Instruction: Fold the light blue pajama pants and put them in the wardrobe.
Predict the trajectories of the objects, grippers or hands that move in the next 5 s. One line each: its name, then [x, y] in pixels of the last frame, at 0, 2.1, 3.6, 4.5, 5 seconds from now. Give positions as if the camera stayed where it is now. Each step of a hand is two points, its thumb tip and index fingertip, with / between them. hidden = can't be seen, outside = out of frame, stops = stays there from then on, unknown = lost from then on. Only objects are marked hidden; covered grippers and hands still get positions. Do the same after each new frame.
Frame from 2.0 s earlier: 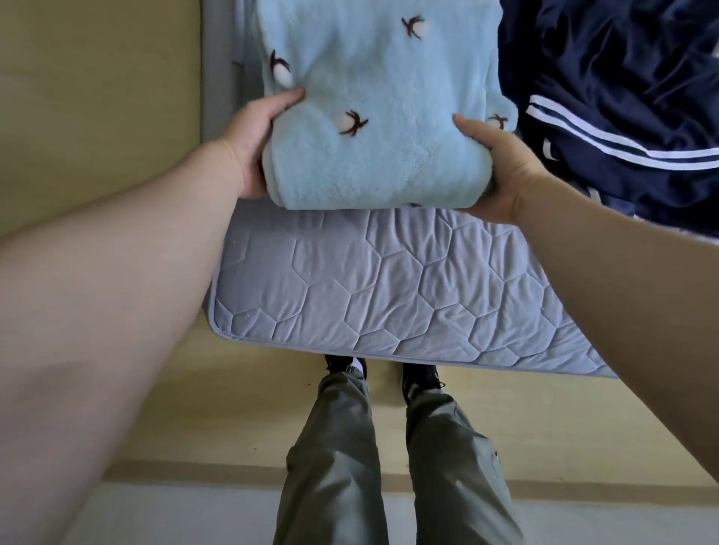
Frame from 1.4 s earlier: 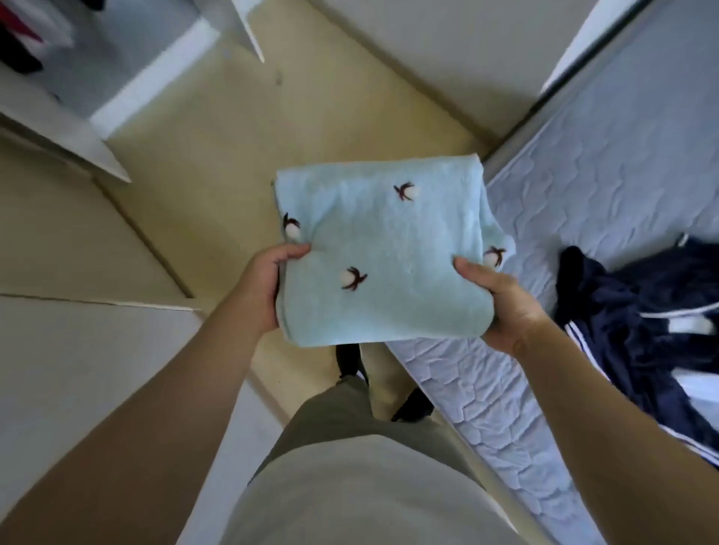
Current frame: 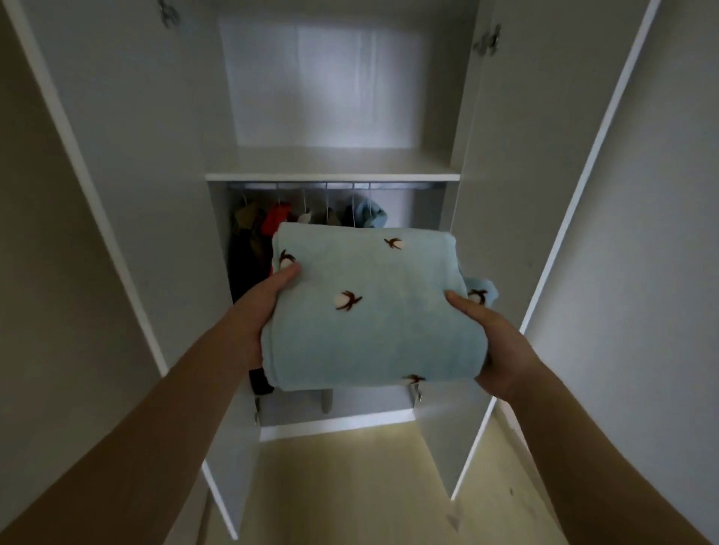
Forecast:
light blue pajama pants: [374, 306] [387, 144] [386, 140] stops
left hand: [304, 269]/[317, 278] [391, 143]/[402, 126] [393, 142]/[398, 106] [382, 142]/[388, 125] [368, 136]/[379, 122]
right hand: [447, 300]/[437, 302] [422, 150]/[420, 140] [376, 171]/[378, 149] [380, 162]/[381, 153] [382, 165]/[388, 145]

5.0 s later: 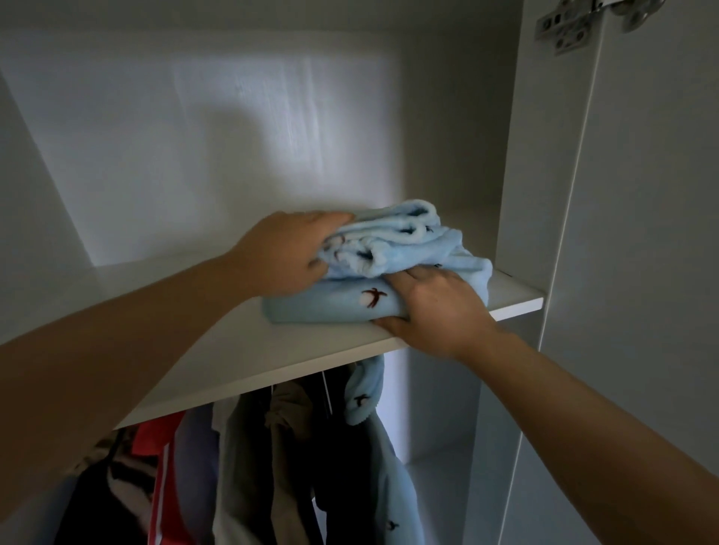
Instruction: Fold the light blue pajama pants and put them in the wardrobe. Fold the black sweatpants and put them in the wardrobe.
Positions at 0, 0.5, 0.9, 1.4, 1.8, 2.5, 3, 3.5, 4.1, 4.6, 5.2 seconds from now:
light blue pajama pants: [380, 265] [384, 265] [393, 255] [403, 230] [392, 219] [386, 210] [367, 213] [536, 404] hidden hidden hidden
left hand: [330, 257]/[349, 219] [356, 318]/[355, 249] [338, 294]/[339, 249] [336, 252]/[353, 222] [346, 257]/[360, 225] [348, 243]/[351, 221] [336, 254]/[335, 248] unknown
right hand: [376, 319]/[379, 265] [359, 271]/[385, 226] [384, 321]/[378, 262] [381, 276]/[382, 227] [374, 246]/[372, 223] [358, 239]/[363, 232] [397, 229]/[398, 217] unknown

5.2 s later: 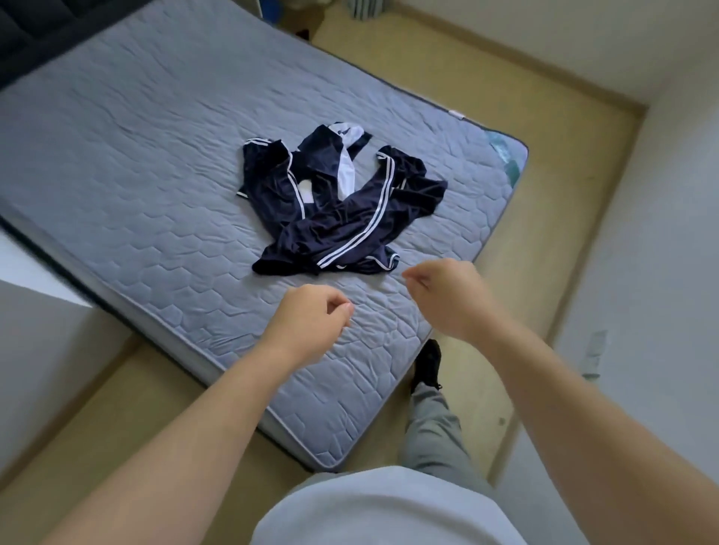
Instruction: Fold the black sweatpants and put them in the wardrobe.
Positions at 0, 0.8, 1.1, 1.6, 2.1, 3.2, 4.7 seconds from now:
dark sweatpants with white side stripes: [354, 225] [354, 225] [354, 225] [369, 217] [388, 207] [342, 146] [300, 154]
left hand: [347, 306]/[349, 320] [346, 260]/[338, 259] [337, 277]/[320, 274] [328, 256]/[328, 257] [374, 229]/[371, 232] outside outside
right hand: [422, 282]/[421, 289] [392, 252]/[380, 248] [362, 264]/[349, 264] [371, 260]/[366, 259] [397, 248]/[388, 219] outside outside

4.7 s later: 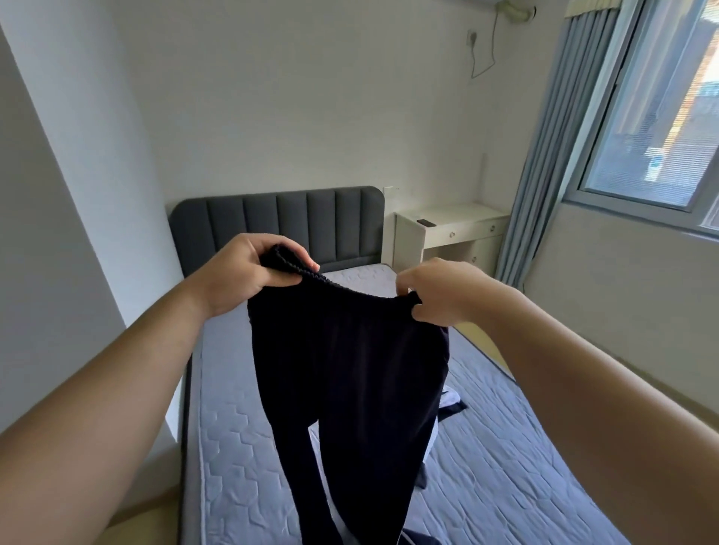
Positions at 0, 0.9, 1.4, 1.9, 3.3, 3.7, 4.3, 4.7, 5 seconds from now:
dark sweatpants with white side stripes: [351, 416] [316, 439] [340, 455] [321, 471] [326, 447] [310, 451] [284, 436] [245, 296] [245, 310]
left hand: [299, 279]/[311, 266] [296, 298]/[304, 286] [295, 306]/[310, 299] [297, 341]/[307, 329] [296, 290]/[289, 285] [274, 297]/[272, 304] [237, 312]/[226, 299] [208, 219]/[196, 211] [216, 294]/[205, 289]
right hand: [418, 305]/[401, 297] [359, 326]/[392, 327] [386, 324]/[370, 321] [325, 364]/[360, 349] [332, 290]/[352, 287] [351, 305]/[335, 297] [277, 302]/[286, 290] [255, 214]/[260, 205] [268, 282]/[261, 272]

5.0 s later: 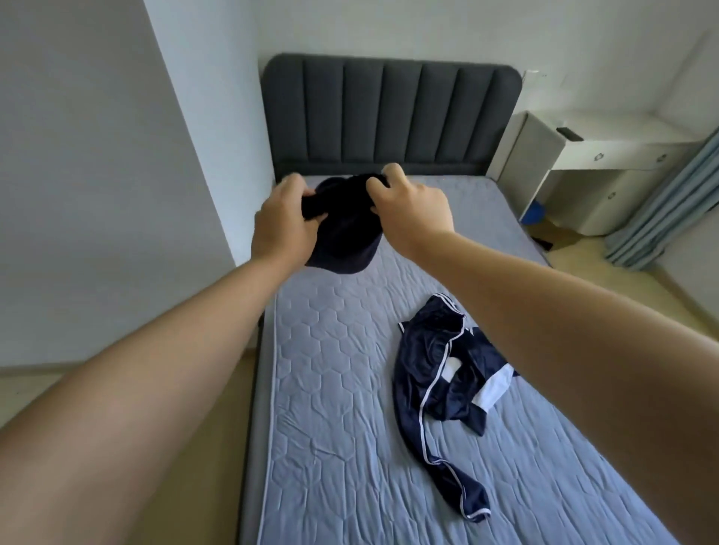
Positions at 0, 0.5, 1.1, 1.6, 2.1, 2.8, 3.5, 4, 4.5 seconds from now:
dark sweatpants with white side stripes: [346, 230] [342, 380] [344, 429] [347, 451] [350, 459] [356, 441] [362, 475] [368, 526] [366, 531]
left hand: [322, 211]/[308, 202] [329, 453]/[321, 465] [333, 539]/[319, 527] outside outside [336, 533]/[341, 507] outside outside outside/[341, 536]
right hand: [392, 208]/[385, 191] [380, 472]/[373, 474] outside outside [369, 544]/outside outside/[376, 507] outside outside outside/[381, 534]

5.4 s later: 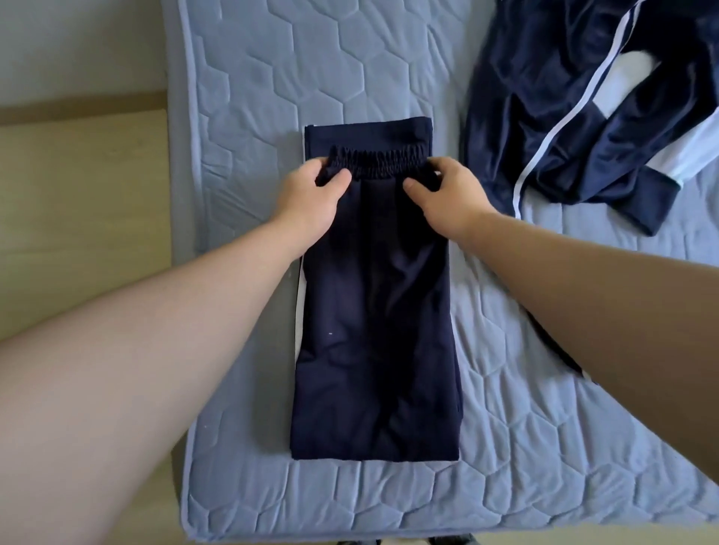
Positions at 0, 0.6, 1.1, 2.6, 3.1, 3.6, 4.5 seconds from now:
dark sweatpants with white side stripes: [376, 303] [376, 283] [373, 286] [383, 290] [381, 300] [375, 345] [378, 357]
left hand: [343, 170]/[344, 170] [339, 137]/[323, 125] [343, 149]/[340, 136] [426, 278]/[348, 241] [438, 285]/[358, 255] [289, 272]/[305, 275] [326, 371]/[324, 361]
right hand: [403, 176]/[418, 162] [398, 144]/[420, 114] [395, 150]/[401, 115] [417, 215]/[388, 165] [430, 248]/[411, 212] [421, 370]/[399, 328] [422, 438]/[367, 406]

